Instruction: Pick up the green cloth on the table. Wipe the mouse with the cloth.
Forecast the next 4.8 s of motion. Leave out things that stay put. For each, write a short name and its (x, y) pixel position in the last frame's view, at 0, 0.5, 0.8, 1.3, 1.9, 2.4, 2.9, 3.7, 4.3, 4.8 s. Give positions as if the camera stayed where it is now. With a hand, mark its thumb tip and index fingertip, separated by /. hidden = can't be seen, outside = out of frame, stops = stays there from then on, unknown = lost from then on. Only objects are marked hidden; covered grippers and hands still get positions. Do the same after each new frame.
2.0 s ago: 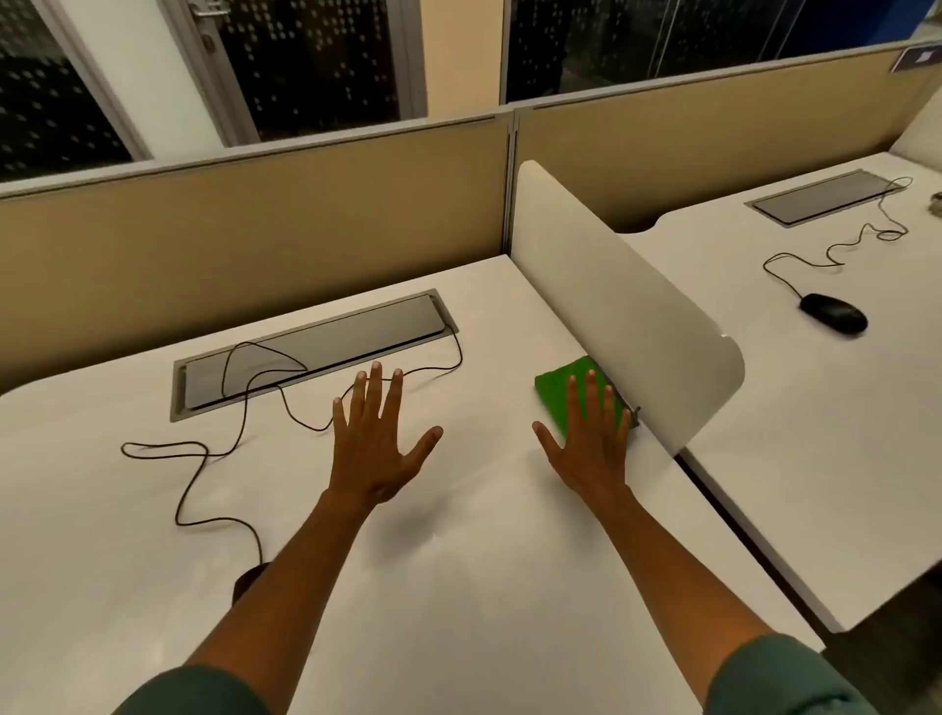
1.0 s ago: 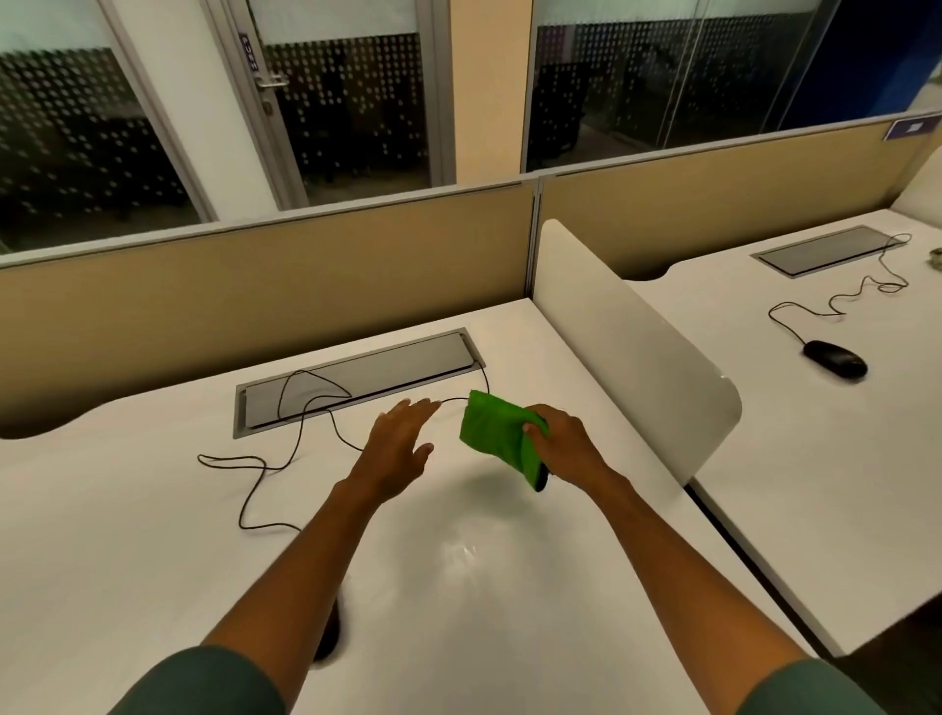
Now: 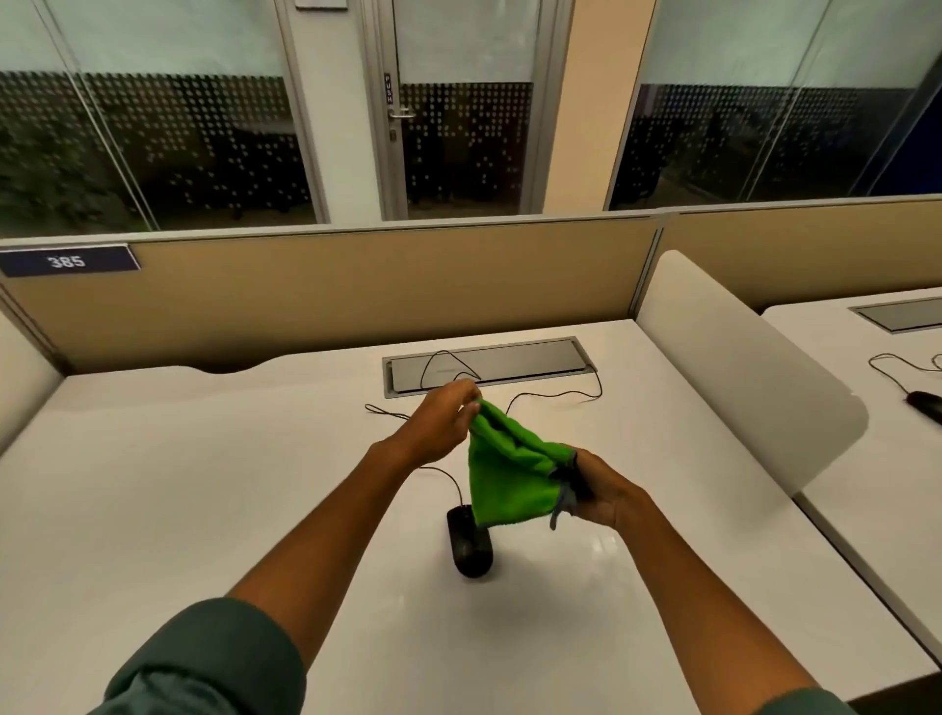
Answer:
green cloth with grey edging: (515, 470) (534, 506) (573, 516) (541, 497) (509, 531) (501, 546) (503, 553) (500, 533) (514, 565) (509, 582)
left hand: (475, 405)/(477, 410) (514, 416)/(510, 427) (495, 434)/(491, 444) (486, 594)/(449, 500) (482, 566)/(449, 495) (479, 570)/(443, 497) (481, 568)/(448, 500) stops
right hand: (535, 454)/(515, 458) (590, 468)/(535, 477) (596, 478)/(572, 483) (541, 505)/(539, 503) (451, 543)/(451, 507) (450, 569)/(445, 531) (473, 587)/(461, 548) (494, 505)/(493, 489) (490, 541)/(487, 516) (479, 598)/(471, 568)

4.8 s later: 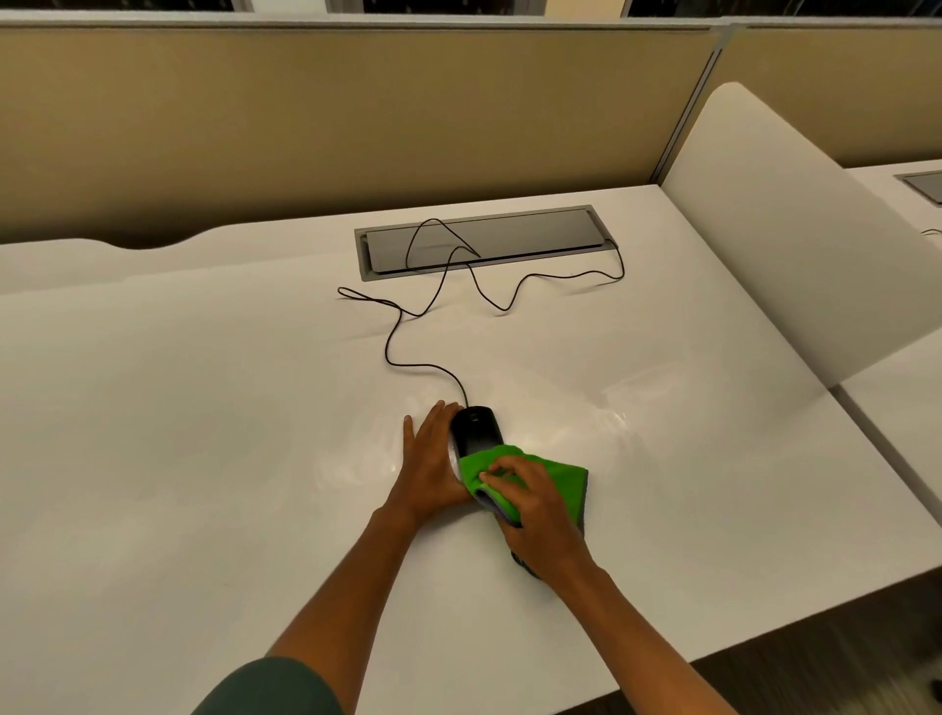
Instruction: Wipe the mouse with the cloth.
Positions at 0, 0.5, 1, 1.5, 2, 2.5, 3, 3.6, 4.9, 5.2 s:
green cloth with grey edging: (530, 494) (524, 454) (518, 455) (527, 476) (567, 490) (550, 456) (566, 520) (518, 462) (563, 530) (572, 521)
right hand: (494, 511)/(484, 480) (491, 419)/(479, 407) (474, 458)/(455, 417) (485, 495)/(470, 464) (516, 497)/(515, 474) (513, 427)/(500, 411) (508, 489)/(515, 479) (467, 453)/(459, 423) (498, 502)/(505, 481) (537, 470)/(542, 456)

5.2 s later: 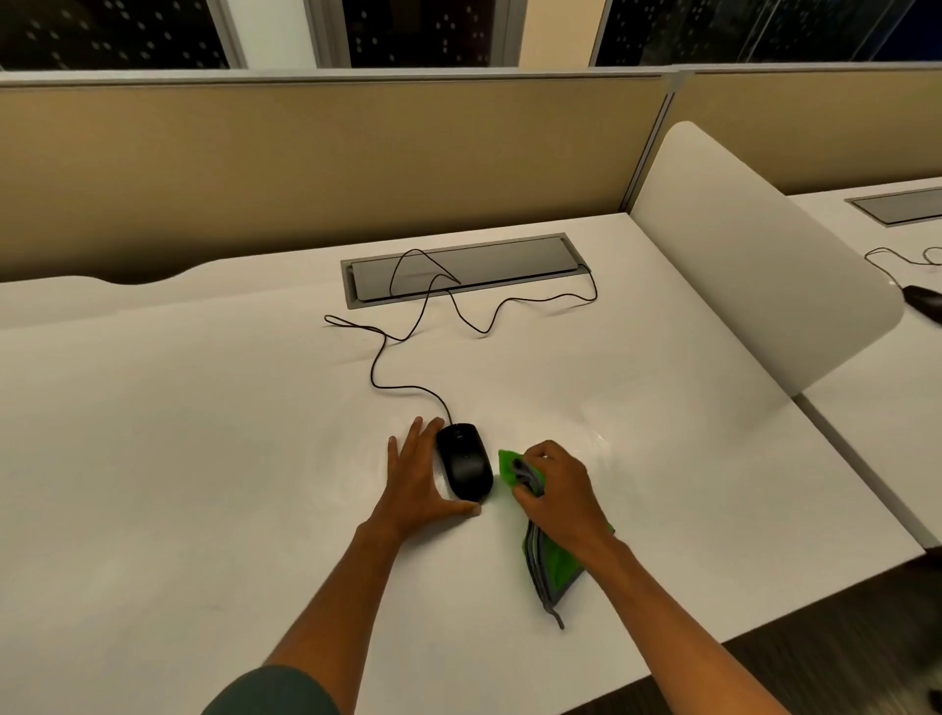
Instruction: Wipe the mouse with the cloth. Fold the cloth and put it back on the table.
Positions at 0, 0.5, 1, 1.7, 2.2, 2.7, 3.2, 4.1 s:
green cloth with grey edging: (551, 531) (546, 466) (504, 451) (497, 388) (500, 419) (520, 414) (593, 391) (714, 344)
left hand: (480, 505)/(438, 419) (474, 411)/(469, 401) (465, 420)/(477, 414) (447, 385)/(451, 364) (438, 377)/(455, 366) (480, 403)/(464, 360) (566, 384)/(537, 362) (696, 345)/(667, 339)
right hand: (516, 482)/(520, 469) (552, 395)/(536, 389) (539, 388)/(503, 405) (534, 399)/(528, 361) (565, 389)/(547, 387) (552, 402)/(567, 379) (629, 377)/(633, 371) (756, 332)/(746, 327)

